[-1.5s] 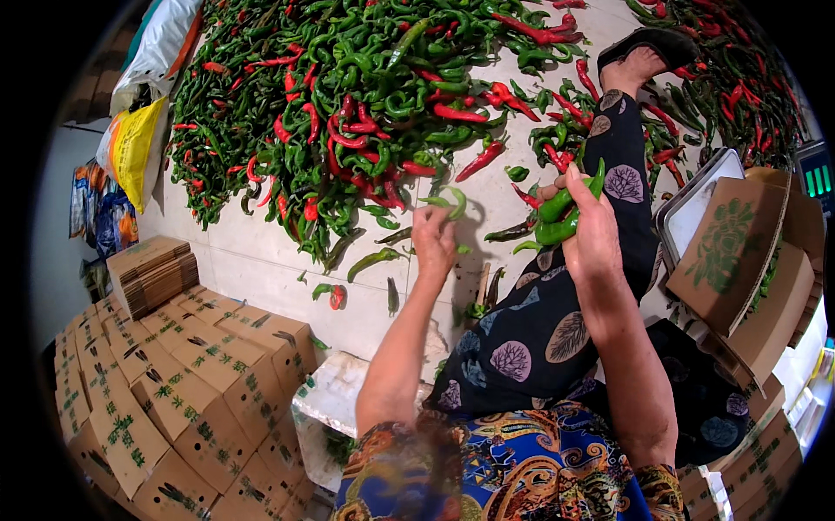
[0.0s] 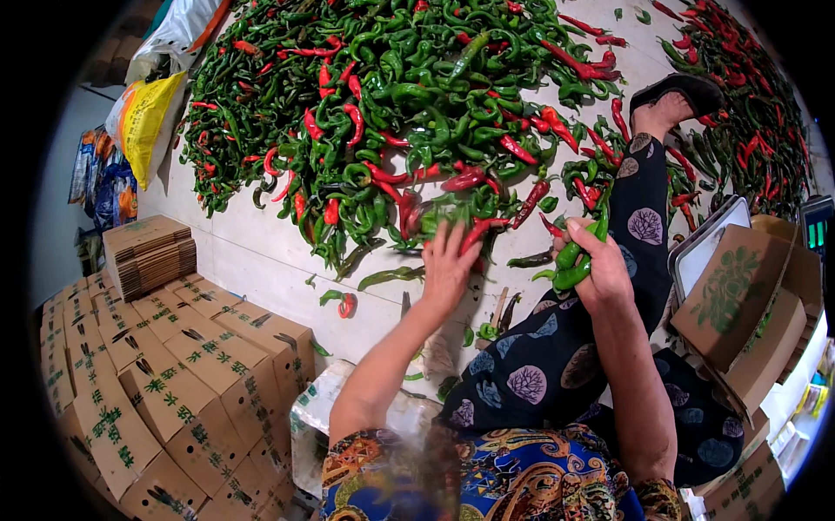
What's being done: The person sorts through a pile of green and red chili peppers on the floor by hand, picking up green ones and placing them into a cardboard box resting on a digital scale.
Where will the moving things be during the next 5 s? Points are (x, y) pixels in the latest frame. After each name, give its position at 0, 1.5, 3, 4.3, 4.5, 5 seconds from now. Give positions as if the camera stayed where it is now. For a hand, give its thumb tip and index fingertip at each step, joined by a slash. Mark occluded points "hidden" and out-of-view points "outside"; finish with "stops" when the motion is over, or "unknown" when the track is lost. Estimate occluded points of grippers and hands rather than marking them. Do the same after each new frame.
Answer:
bunch of green chili peppers: (574, 257) (567, 260) (592, 248) (562, 276) (554, 282) (767, 348)
left hand: (461, 264)/(477, 239) (496, 215)/(492, 195) (444, 202)/(431, 180) (502, 281)/(481, 204) (552, 299)/(522, 202) (779, 364)/(782, 286)
right hand: (573, 223)/(569, 222) (551, 248)/(549, 226) (596, 219)/(588, 211) (556, 268)/(534, 240) (575, 281)/(560, 246) (779, 351)/(778, 327)

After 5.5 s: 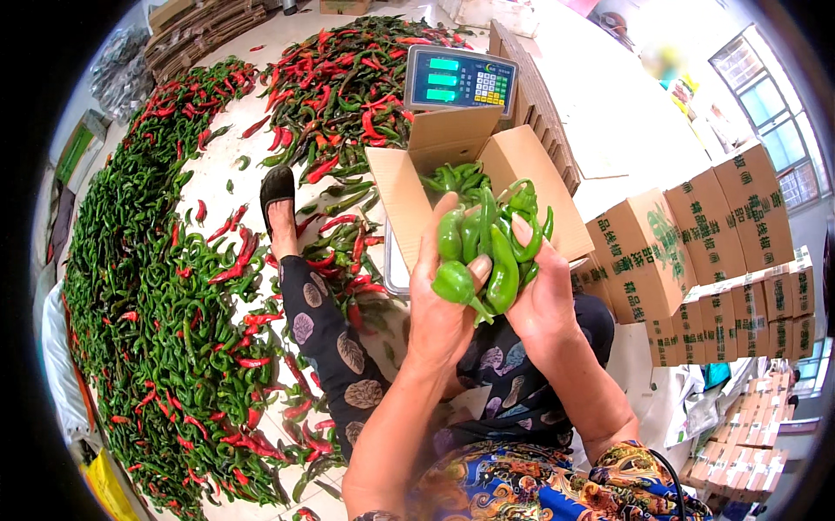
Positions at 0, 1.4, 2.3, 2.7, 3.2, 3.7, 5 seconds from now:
bunch of green chili peppers: hidden hidden (303, 369) (295, 390) (299, 401) (306, 417) (291, 412)
left hand: (488, 258)/(455, 202) (282, 439)/(278, 434) (307, 422)/(297, 417) (318, 458)/(309, 456) (335, 443)/(328, 443) (315, 438)/(314, 431) (278, 461)/(266, 467)
right hand: (527, 220)/(496, 207) (299, 371)/(297, 369) (298, 386)/(301, 383) (289, 406)/(296, 399) (300, 414)/(306, 410) (308, 436)/(308, 422) (288, 416)/(288, 410)

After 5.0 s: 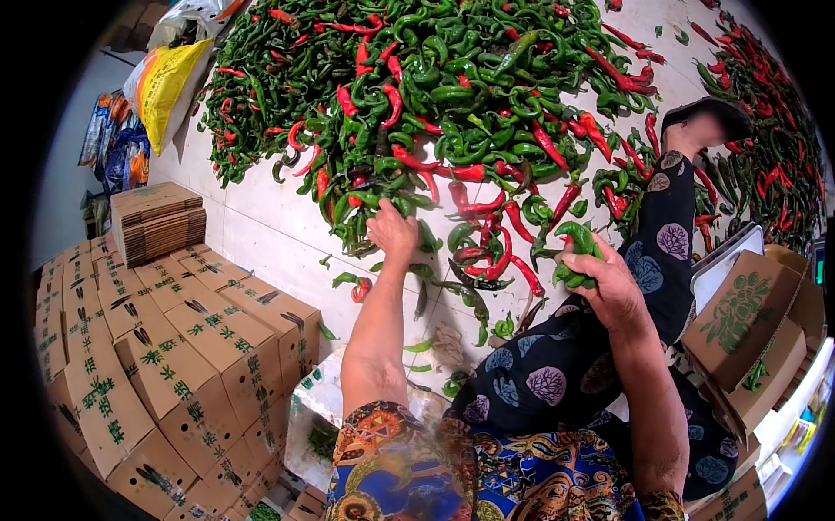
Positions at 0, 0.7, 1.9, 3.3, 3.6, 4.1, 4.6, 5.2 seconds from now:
bunch of green chili peppers: (575, 254) (572, 251) (596, 251) (579, 248) (579, 247) (575, 249) (581, 253) (582, 252)
left hand: (410, 218)/(390, 208) (397, 215)/(384, 202) (380, 200)/(378, 192) (438, 235)/(421, 218) (463, 241)/(440, 215) (460, 239)/(442, 220) (419, 243)/(411, 234) (408, 248)/(398, 236)
right hand: (575, 256)/(566, 242) (571, 251)/(563, 237) (590, 252)/(581, 235) (575, 245)/(568, 235) stops

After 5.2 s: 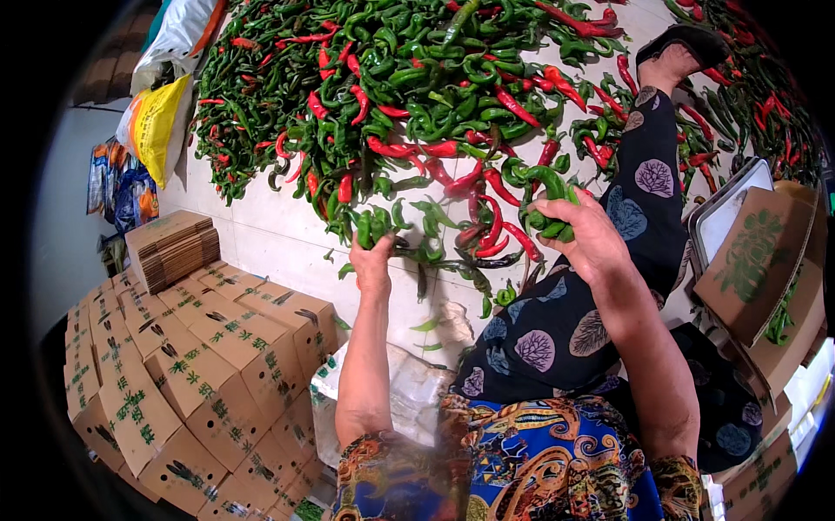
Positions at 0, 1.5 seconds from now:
bunch of green chili peppers: (551, 207) (743, 254)
handful of green chili peppers: (372, 227) (705, 199)
left hand: (393, 235)/(382, 225) (733, 262)/(719, 184)
right hand: (543, 205)/(540, 190) (745, 256)/(745, 225)

